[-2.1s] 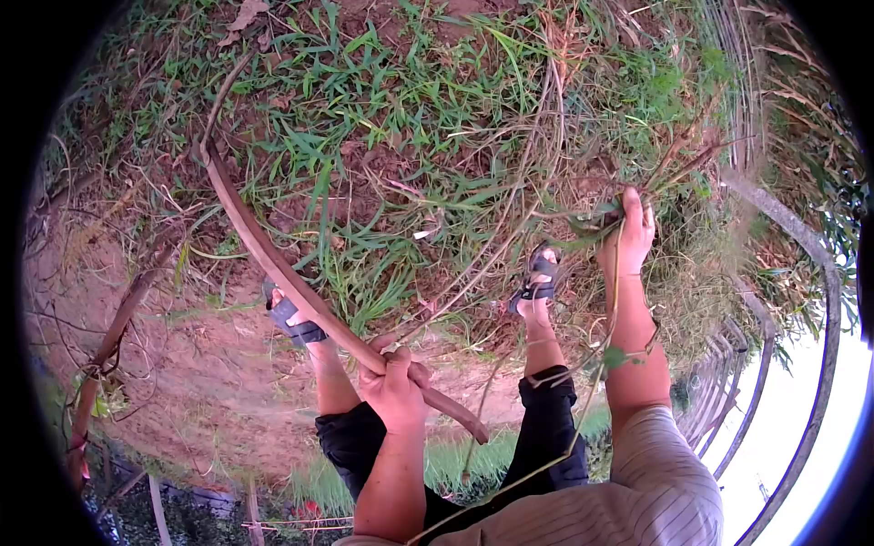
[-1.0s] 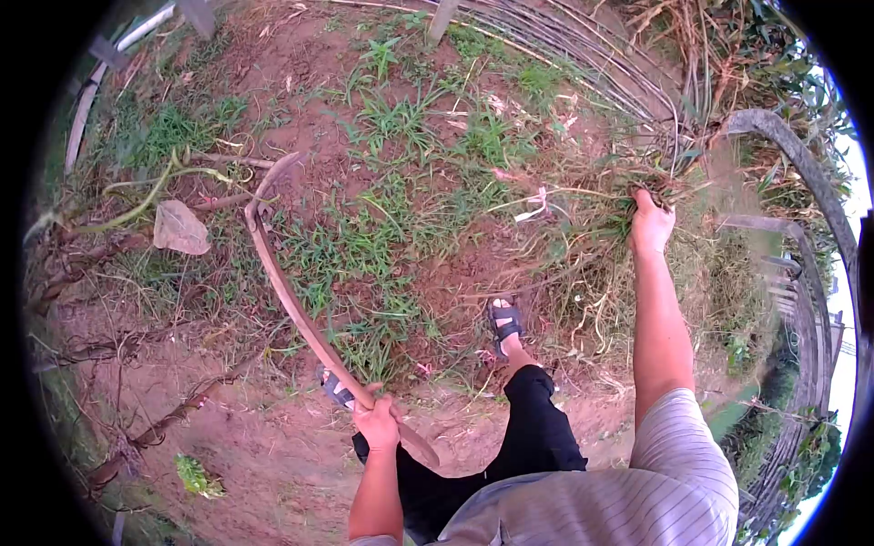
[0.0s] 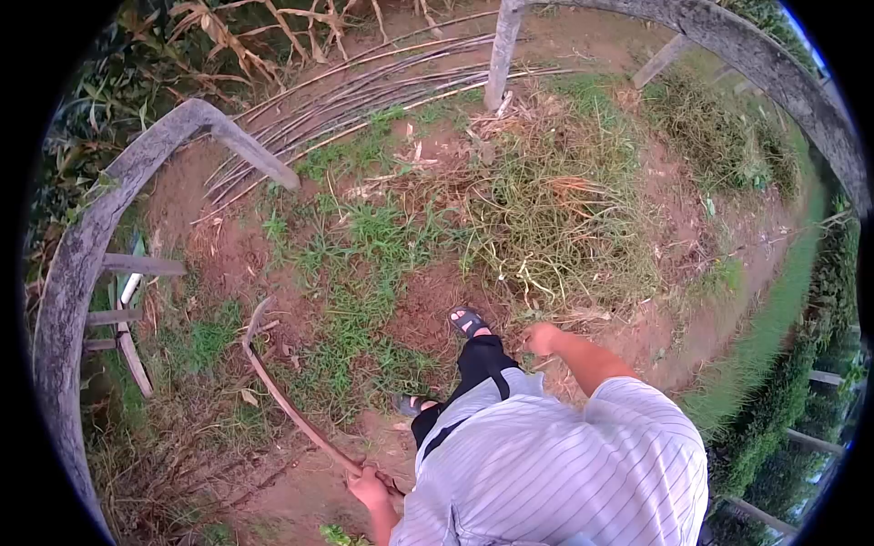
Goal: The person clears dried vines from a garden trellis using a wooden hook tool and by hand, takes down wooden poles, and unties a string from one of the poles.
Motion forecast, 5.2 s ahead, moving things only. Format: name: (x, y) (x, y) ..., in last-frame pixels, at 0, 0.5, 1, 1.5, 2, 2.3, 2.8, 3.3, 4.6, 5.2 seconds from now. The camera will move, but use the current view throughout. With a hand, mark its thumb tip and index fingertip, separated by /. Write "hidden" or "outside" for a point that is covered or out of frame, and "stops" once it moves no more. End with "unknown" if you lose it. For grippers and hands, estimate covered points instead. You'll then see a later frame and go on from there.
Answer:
long wooden-handled sickle: (289, 409) (324, 389) (361, 463) (411, 515) outside outside outside outside outside outside
left hand: (371, 468)/(363, 460) (367, 450)/(365, 448) (428, 484)/(426, 481) (445, 516)/(449, 514) outside outside outside outside outside outside
right hand: (521, 350)/(523, 342) (578, 340)/(573, 331) (475, 195)/(474, 198) (386, 416)/(384, 412) outside outside outside outside outside outside

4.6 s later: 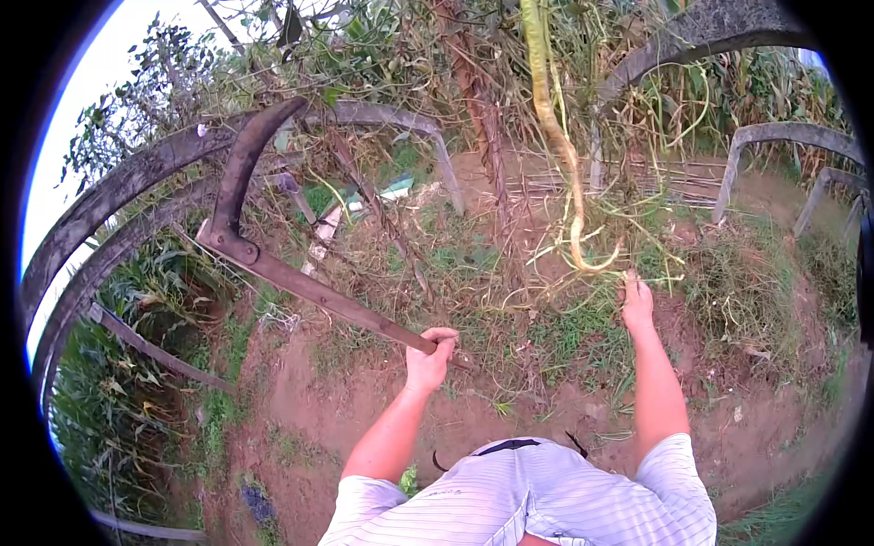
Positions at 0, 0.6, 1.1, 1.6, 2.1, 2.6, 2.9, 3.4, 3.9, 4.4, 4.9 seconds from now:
long wooden-handled sickle: (311, 289) (410, 310) (416, 298) (458, 264) (445, 304) (408, 383) (442, 322) (421, 391) (315, 424) (457, 332) (475, 350)
vine-wrapped wooden pole: (489, 136) (489, 136) (489, 136) (493, 184) (516, 201) (535, 210) (521, 203) (547, 211) (543, 210) (547, 215) (544, 218)
left hand: (449, 340)/(453, 335) (431, 397)/(435, 394) (408, 374)/(413, 374) (425, 334)/(428, 337) (417, 367)/(419, 370) (370, 429)/(369, 428) (412, 382)/(413, 383) (375, 420)/(373, 423) (311, 468)/(308, 472) (417, 383)/(420, 379) (463, 374)/(461, 372)
right hand: (627, 275)/(619, 283) (645, 227)/(655, 222) (379, 271)/(365, 260) (461, 144)/(492, 127) (487, 135)/(509, 120) (497, 136)/(524, 122) (473, 135)/(496, 121) (493, 142)/(516, 138) (492, 140)/(499, 115) (479, 141)/(506, 121) (482, 142)/(500, 126)

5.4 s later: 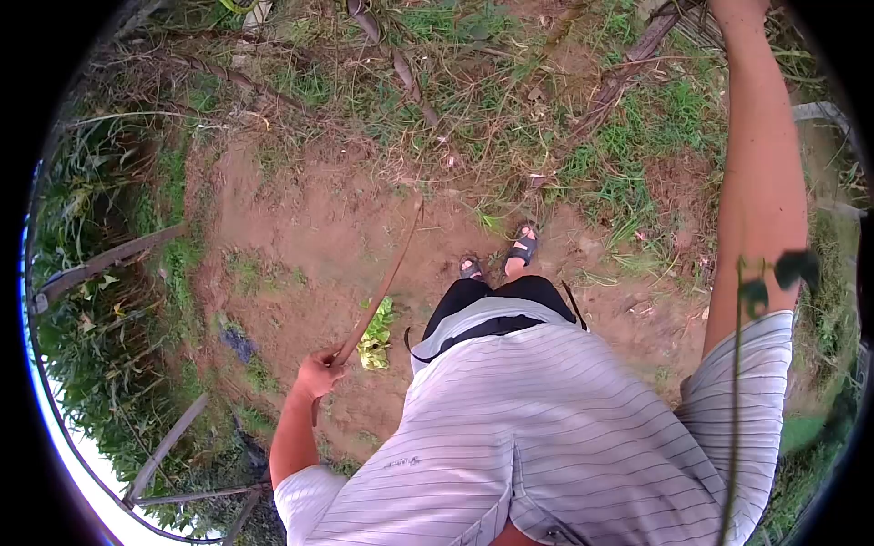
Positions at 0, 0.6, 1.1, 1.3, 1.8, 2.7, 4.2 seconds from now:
long wooden-handled sickle: (382, 289) (420, 301) (344, 329) (379, 331) (454, 252) (453, 249) (474, 246)
vine-wrapped wooden pole: (649, 41) (539, 182) stops
left hand: (345, 372)/(343, 350) (403, 374)/(406, 353) (396, 380)/(394, 375) (420, 349)/(420, 347) (482, 252)/(481, 252) (480, 253)/(477, 252) (499, 234)/(498, 233)

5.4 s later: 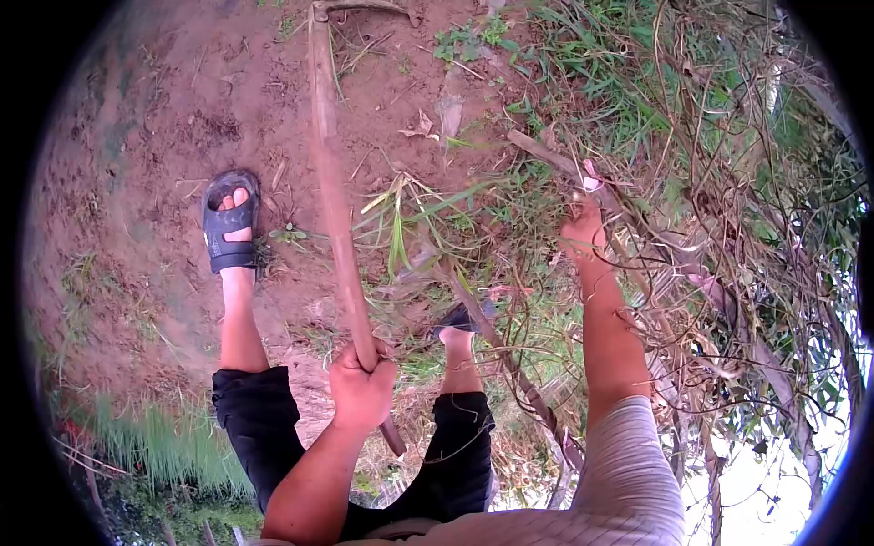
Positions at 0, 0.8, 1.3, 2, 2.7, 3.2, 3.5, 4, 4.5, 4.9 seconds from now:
long wooden-handled sickle: (337, 218) (333, 203) (333, 213) (333, 204) (333, 232) (358, 244) (348, 205) (343, 200) (343, 214) (369, 280)
right hand: (571, 220)/(584, 201) (559, 146)/(564, 140) (556, 149)/(558, 144) (556, 144)/(555, 143) (551, 140)/(546, 138) (608, 214)/(597, 209) (581, 253)/(573, 252) (604, 277)/(596, 284) (585, 274)/(569, 282) (551, 299)/(573, 281)

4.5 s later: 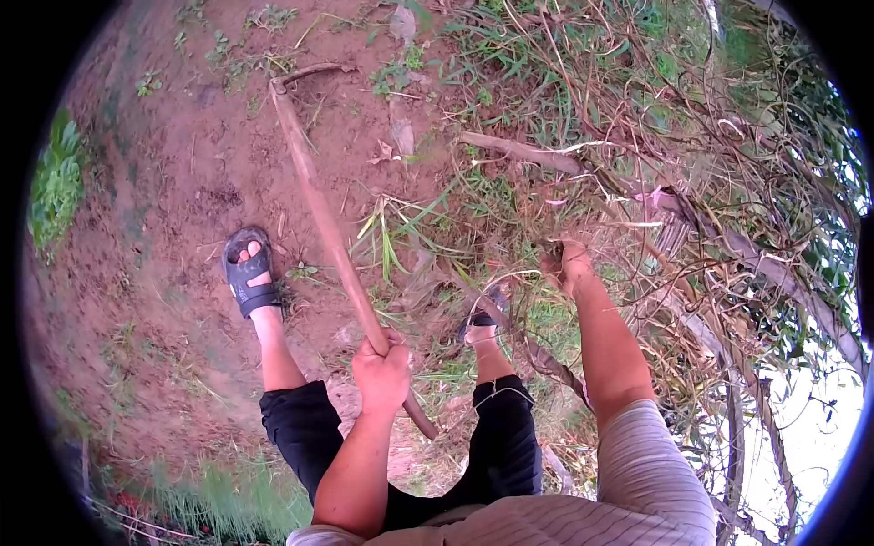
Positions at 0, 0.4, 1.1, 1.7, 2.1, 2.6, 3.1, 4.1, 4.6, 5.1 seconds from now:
long wooden-handled sickle: (325, 225) (345, 258) hidden hidden hidden hidden hidden hidden hidden hidden
vine-wrapped wooden pole: (560, 371) (560, 371) (560, 371) (560, 371) (560, 371) (560, 371) (560, 371) (789, 335) (797, 353) (808, 385)
right hand: (563, 234)/(551, 246) (530, 261)/(549, 242) outside/(630, 538) (585, 532)/(574, 526) outside outside outside (741, 533)/(734, 514) (765, 521)/(753, 517) unknown

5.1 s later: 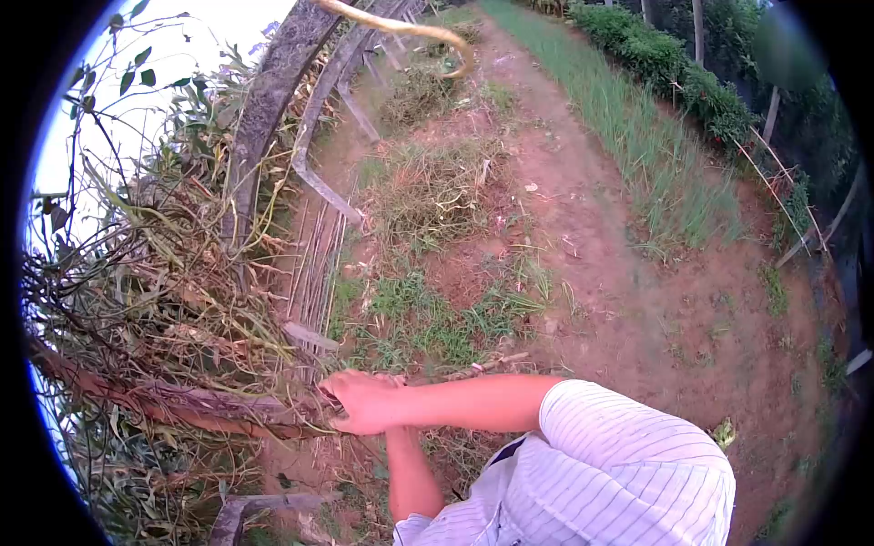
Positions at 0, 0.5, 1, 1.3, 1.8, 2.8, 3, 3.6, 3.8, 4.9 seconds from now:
vine-wrapped wooden pole: (246, 409) (410, 392) (494, 409) (686, 289) (629, 313) (630, 320) (629, 321) (626, 313) (598, 331) (758, 309)
pink plastic string: (477, 367) (546, 343) (605, 358) (605, 342) (594, 341) (614, 334) (607, 332) (600, 339) (595, 344) (625, 326)
left hand: (367, 388)/(371, 387) (404, 371)/(414, 390) (450, 388)/(459, 408) (440, 371)/(452, 390) (501, 353)/(505, 343) (489, 350)/(488, 348) (474, 356)/(472, 353) (473, 354)/(474, 355) (482, 355)/(480, 352) (705, 349)/(703, 341)
right hand: (338, 421)/(336, 393) (635, 372)/(634, 360) (663, 341)/(664, 351) (668, 299)/(651, 307) (599, 330)/(592, 327) (626, 334)/(618, 335) (629, 339)/(627, 326) (617, 337)/(611, 326) (598, 354)/(597, 339) (646, 329)/(649, 319)

